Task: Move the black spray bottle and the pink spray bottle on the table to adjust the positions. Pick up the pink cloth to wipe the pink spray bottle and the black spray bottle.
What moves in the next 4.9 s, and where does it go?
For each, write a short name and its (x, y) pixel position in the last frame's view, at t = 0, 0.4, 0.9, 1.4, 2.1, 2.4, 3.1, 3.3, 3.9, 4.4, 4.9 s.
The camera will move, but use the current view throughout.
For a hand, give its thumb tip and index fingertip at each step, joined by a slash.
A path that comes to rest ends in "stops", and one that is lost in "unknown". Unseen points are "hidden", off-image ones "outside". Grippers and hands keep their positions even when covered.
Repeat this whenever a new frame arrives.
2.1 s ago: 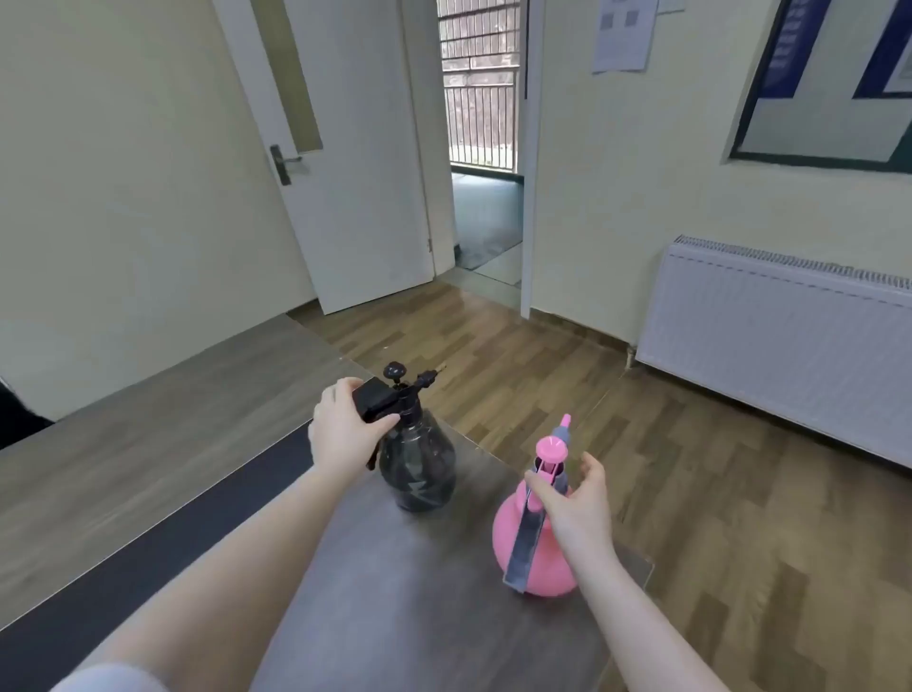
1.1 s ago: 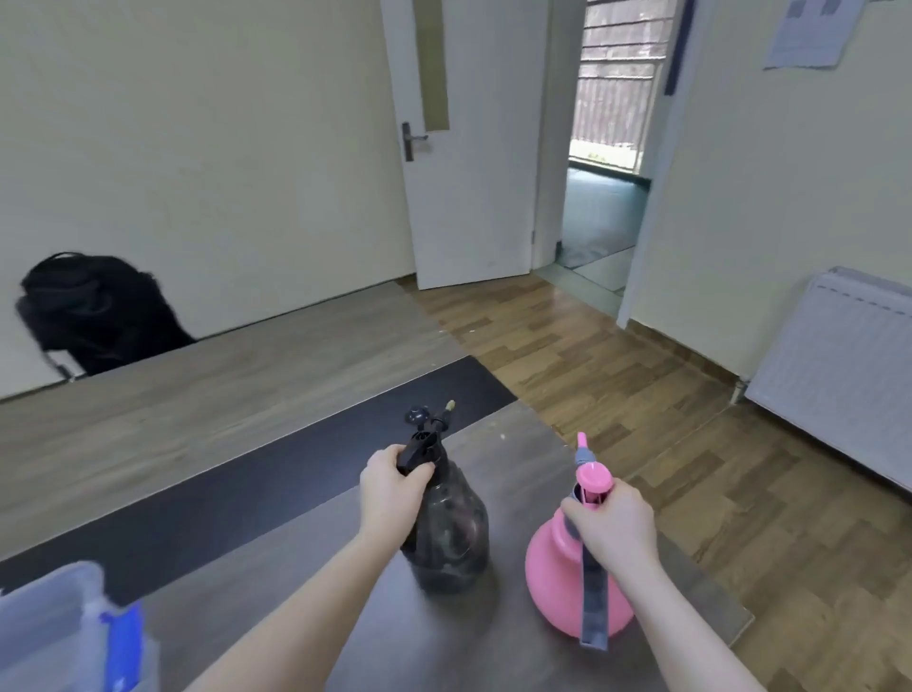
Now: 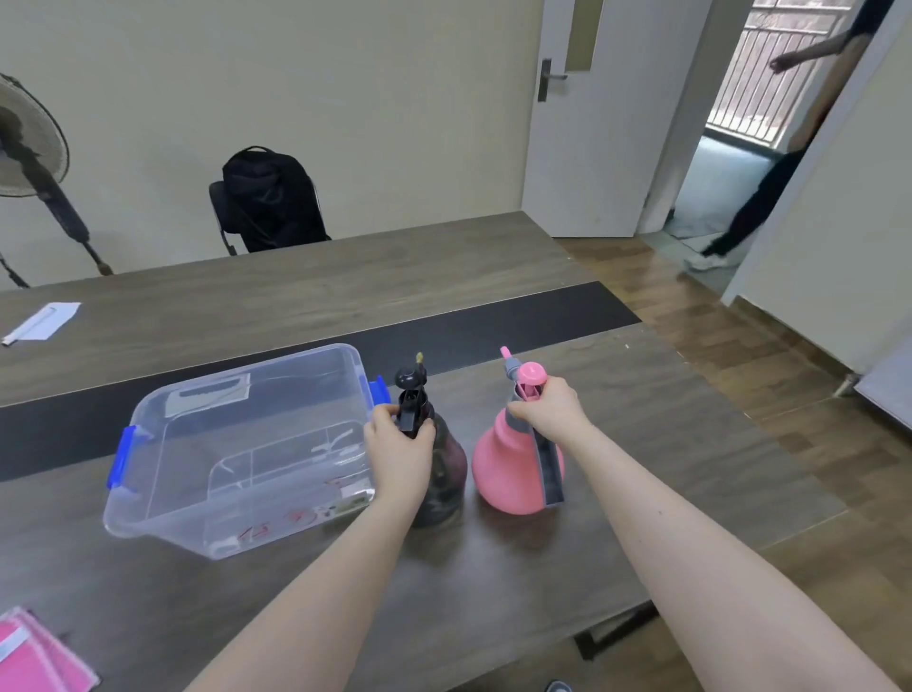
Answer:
pink spray bottle: (516, 454) (519, 456) (519, 456) (519, 456) (519, 456) (519, 456) (524, 455) (529, 450) (526, 456) (527, 453) (540, 450)
pink cloth: (36, 659) (36, 659) (36, 659) (45, 690) (375, 603) (554, 582) (595, 451) (579, 446) (467, 420) (552, 474) (563, 487)
left hand: (428, 418)/(404, 410) (411, 456)/(378, 432) (118, 652)/(94, 647) outside (331, 666)/(360, 616) (524, 611)/(524, 572) (581, 401)/(533, 377) (587, 396)/(540, 369) (565, 422)/(541, 388) (552, 427)/(541, 392) (586, 429)/(533, 401)
right hand: (515, 406)/(520, 404) (517, 380)/(525, 345) (236, 560)/(212, 550) outside/(104, 669) (356, 628)/(363, 612) (541, 595)/(535, 591) (592, 430)/(577, 441) (607, 402)/(560, 404) (509, 394)/(501, 415) (549, 427)/(530, 450) (551, 468)/(553, 451)

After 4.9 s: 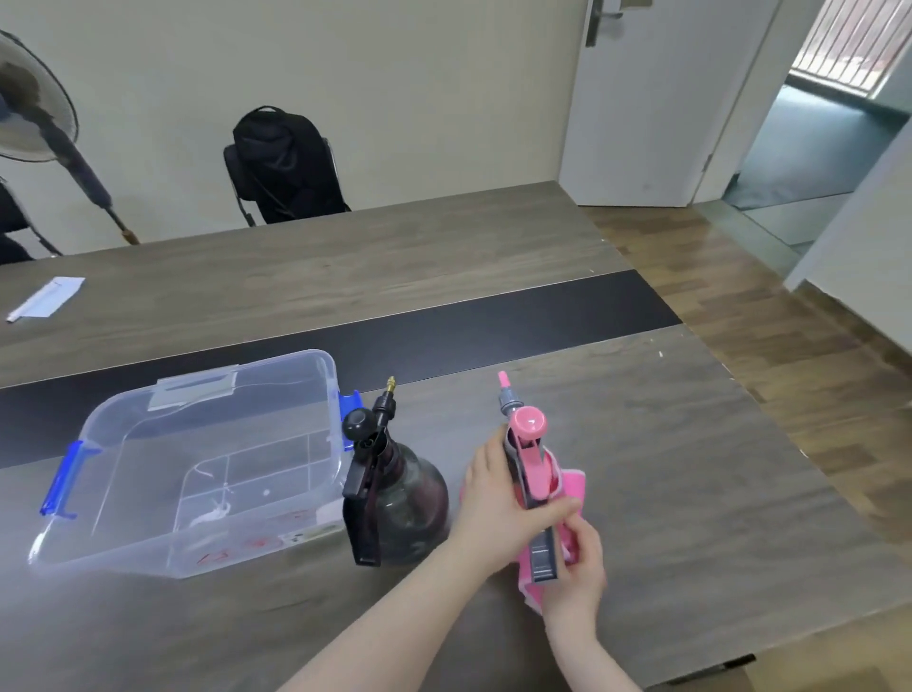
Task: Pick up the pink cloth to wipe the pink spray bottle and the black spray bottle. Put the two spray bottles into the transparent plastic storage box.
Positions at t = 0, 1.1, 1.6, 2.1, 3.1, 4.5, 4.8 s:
black spray bottle: (395, 492) (402, 511) (402, 512) (393, 513) (401, 516) (395, 521) (383, 505)
pink spray bottle: (532, 499) (508, 493) (508, 493) (508, 493) (508, 493) (496, 510) (483, 498)
pink cloth: (559, 539) hidden (414, 492) (392, 550) (391, 648) (326, 637) (326, 637)
left hand: (582, 501)/(525, 446) (386, 474)/(392, 456) (391, 473)/(399, 445) (385, 474)/(388, 463) (395, 493)/(383, 451) (386, 479)/(383, 480) (360, 445)/(350, 450)

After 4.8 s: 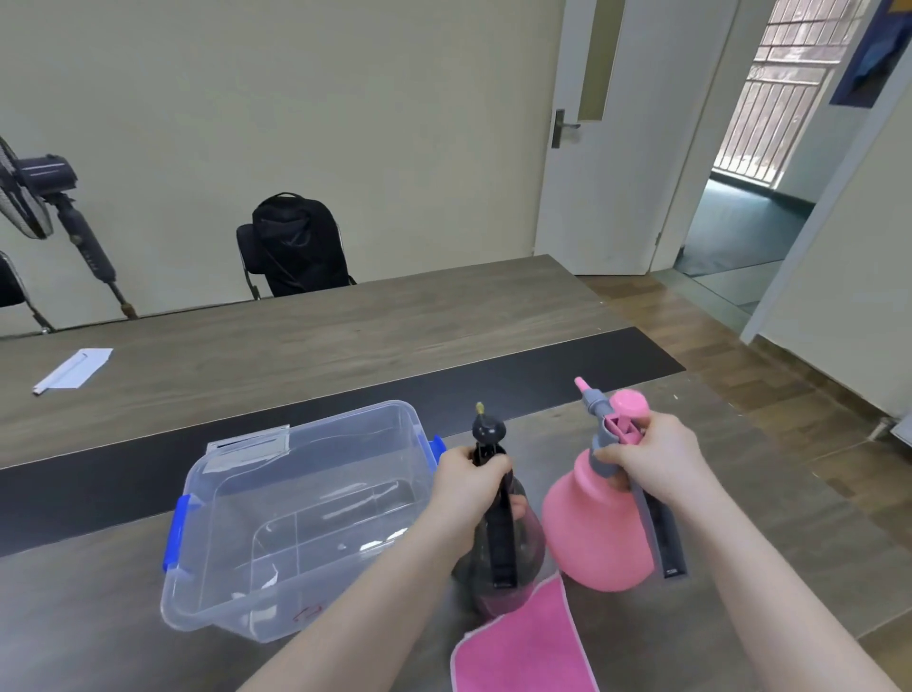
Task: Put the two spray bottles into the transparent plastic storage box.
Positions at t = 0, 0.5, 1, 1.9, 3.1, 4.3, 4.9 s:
black spray bottle: (500, 534) (371, 423) (189, 461) (226, 504) (220, 504) (226, 519) (216, 518)
pink spray bottle: (600, 514) (499, 378) (310, 409) (309, 484) (301, 486) (317, 477) (311, 464)
left hand: (504, 469)/(501, 472) (356, 306)/(357, 318) (176, 354)/(175, 361) (214, 441)/(214, 444) (190, 449)/(243, 427) (225, 462)/(232, 434) (221, 468)/(214, 442)
right hand: (605, 457)/(605, 441) (497, 301)/(493, 280) (294, 330)/(296, 319) (305, 439)/(308, 430) (281, 424)/(286, 401) (317, 426)/(300, 416) (303, 411)/(288, 409)

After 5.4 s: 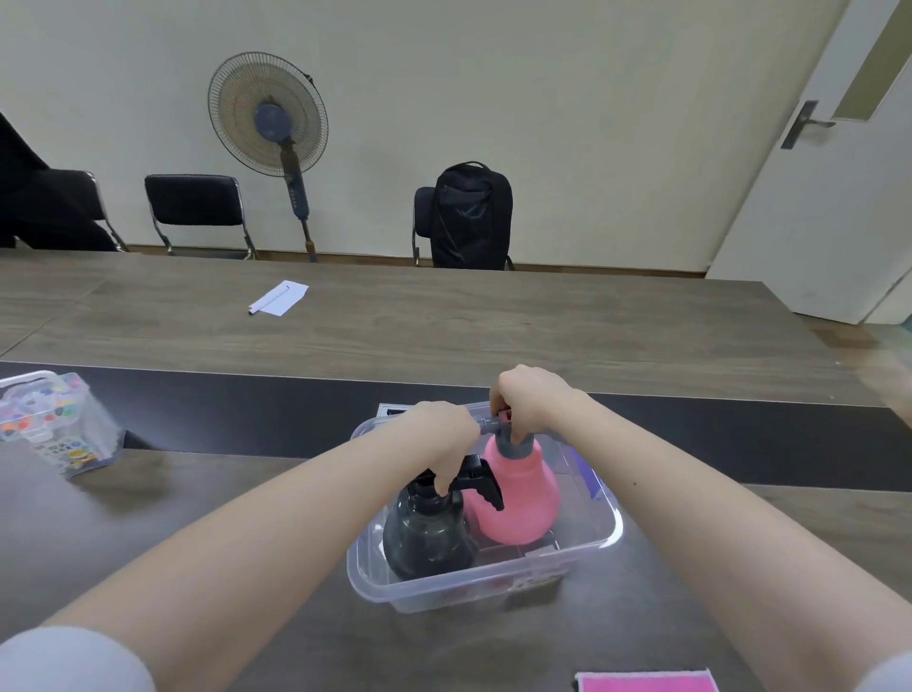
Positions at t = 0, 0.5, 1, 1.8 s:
left hand: (446, 481)/(450, 444) (436, 485)/(438, 461) (457, 506)/(454, 458) (339, 542)/(351, 542)
right hand: (520, 433)/(496, 412) (512, 438)/(504, 401) (502, 449)/(495, 384) (604, 518)/(597, 485)

